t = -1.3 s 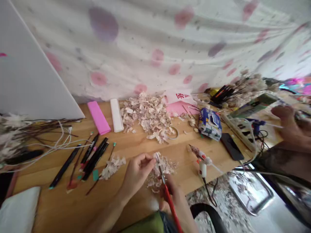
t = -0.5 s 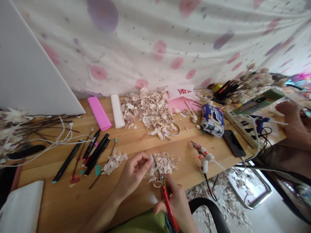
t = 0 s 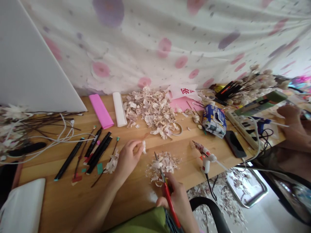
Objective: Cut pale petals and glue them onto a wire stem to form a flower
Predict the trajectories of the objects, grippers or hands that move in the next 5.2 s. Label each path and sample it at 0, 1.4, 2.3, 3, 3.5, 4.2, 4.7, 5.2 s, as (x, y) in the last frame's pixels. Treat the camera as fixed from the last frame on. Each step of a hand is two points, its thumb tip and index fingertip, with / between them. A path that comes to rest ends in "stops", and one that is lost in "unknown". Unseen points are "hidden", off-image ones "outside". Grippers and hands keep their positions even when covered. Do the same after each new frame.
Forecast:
red and yellow handled scissors: (166, 185) (187, 179) (173, 181) (165, 179) (164, 181) (165, 181) stops
pale papery petal piece: (144, 148) (150, 141) stops
small pale petal: hidden (168, 173) (159, 151) (162, 152) (159, 153) stops
left hand: (143, 145)/(143, 145) (161, 178)/(173, 178) (159, 148)/(156, 149) (162, 152)/(159, 154) (161, 153)/(157, 154) (160, 153)/(154, 155) (162, 155)/(157, 158) (160, 155)/(156, 158)
right hand: (151, 198)/(158, 181) (172, 171)/(176, 167) (177, 202)/(160, 171) (161, 195)/(155, 163) (156, 193)/(154, 171) (161, 200)/(155, 174) (160, 202)/(155, 169) (160, 201)/(157, 179)

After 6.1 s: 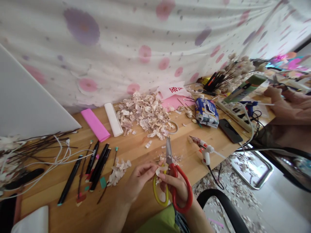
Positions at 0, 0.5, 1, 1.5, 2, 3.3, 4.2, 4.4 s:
red and yellow handled scissors: (171, 170) (170, 170) (166, 175) (162, 180) (162, 179) (165, 183) (169, 185) (169, 185)
small pale petal: (158, 172) (161, 175) (146, 154) (152, 155) (152, 155) (152, 157) (155, 155) (156, 155)
left hand: (158, 166)/(162, 172) (161, 177)/(160, 177) (145, 155)/(146, 155) (153, 157)/(151, 157) (153, 157)/(152, 157) (155, 157)/(154, 160) (159, 160)/(158, 166) (158, 160)/(158, 166)
right hand: (159, 172)/(159, 168) (162, 174)/(161, 175) unknown

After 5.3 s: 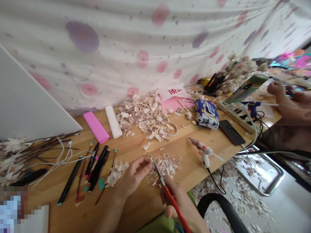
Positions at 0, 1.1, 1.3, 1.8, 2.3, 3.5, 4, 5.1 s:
red and yellow handled scissors: (165, 187) (171, 188) (170, 187) (168, 186) (167, 185) (169, 180) (167, 181) (180, 176)
small pale petal: (152, 162) (158, 161) (159, 162) (157, 161) (157, 160) (156, 158) (156, 157) (163, 170)
left hand: (153, 163)/(152, 169) (159, 161)/(159, 166) (159, 161)/(159, 166) (158, 161)/(157, 165) (158, 160)/(157, 162) (155, 158)/(156, 161) (158, 159)/(159, 162) (163, 170)/(163, 174)
right hand: (171, 218)/(160, 194) (183, 220)/(159, 188) (176, 226)/(157, 185) (174, 219)/(161, 191) (165, 212)/(154, 168) (177, 213)/(159, 183) (176, 214)/(155, 177) (166, 172)/(168, 164)

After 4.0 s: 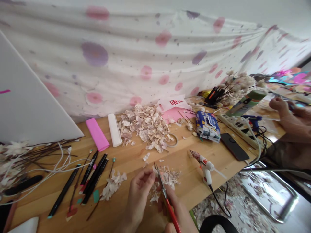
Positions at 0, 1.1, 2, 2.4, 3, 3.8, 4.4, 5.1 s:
red and yellow handled scissors: (166, 198) (179, 193) (172, 198) (170, 211) (168, 215) (166, 206) stops
small pale petal: (155, 170) (161, 185) (157, 191) (153, 192) (154, 194) (153, 182) (153, 183) (152, 181)
left hand: (156, 172)/(158, 175) (161, 185)/(162, 189) (157, 183)/(154, 188) (153, 187)/(154, 189) (155, 191)/(159, 191) (150, 180)/(151, 185) stops
right hand: outside/(153, 192) (165, 188)/(167, 178) (178, 214)/(158, 187) outside/(157, 192) outside/(156, 200) outside/(156, 198) outside/(157, 202) outside/(161, 220)

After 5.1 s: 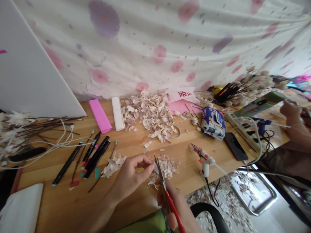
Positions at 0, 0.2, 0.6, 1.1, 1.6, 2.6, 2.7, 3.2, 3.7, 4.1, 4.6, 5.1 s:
red and yellow handled scissors: (166, 191) (165, 190) (165, 189) (164, 188) (163, 188) (163, 189) (163, 189) (166, 190) (189, 185) (192, 177) (191, 175) (191, 174)
small pale petal: (155, 167) (153, 164) (155, 164) (154, 163) (153, 161) (153, 161) (153, 161) (154, 160) (118, 158) hidden hidden hidden
left hand: (153, 165)/(153, 170) (151, 162)/(151, 165) (151, 164)/(154, 167) (150, 162)/(152, 166) (149, 161)/(150, 165) (150, 161)/(151, 165) (150, 161)/(151, 165) (151, 161)/(153, 163) (116, 157)/(116, 158) (142, 151)/(144, 146) unknown
right hand: (175, 228)/(158, 201) (174, 227)/(154, 190) (168, 226)/(155, 189) (165, 221)/(158, 193) (164, 224)/(155, 192) (163, 219)/(154, 187) (162, 218)/(154, 187) (163, 217)/(162, 192) (193, 194)/(176, 180) (193, 172)/(180, 171) (190, 171)/(180, 170) (190, 171)/(180, 170)

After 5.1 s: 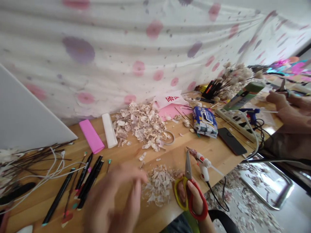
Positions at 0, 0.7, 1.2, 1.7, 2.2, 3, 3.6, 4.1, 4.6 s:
red and yellow handled scissors: (189, 181) (188, 182) (189, 182) (188, 186) (157, 197) (154, 195) (157, 196) (160, 198) (162, 199)
pale papery petal piece: (142, 157) (147, 163) (151, 161) (140, 164) (143, 171) (146, 170) (145, 171) (146, 174) (149, 173)
left hand: (132, 179)/(141, 171) (150, 166)/(152, 165) (153, 158)/(150, 158) (144, 163)/(141, 159) (144, 168)/(138, 160) (146, 167)/(139, 161) (147, 167)/(141, 162) (147, 171)/(144, 163) (151, 166)/(148, 169)
right hand: (186, 179)/(177, 179) (185, 179)/(178, 179) (186, 180)/(178, 179) (186, 181)/(176, 182) outside/(145, 180) (148, 225)/(144, 183) (149, 229)/(148, 186) (144, 229)/(152, 189) outside/(154, 191)

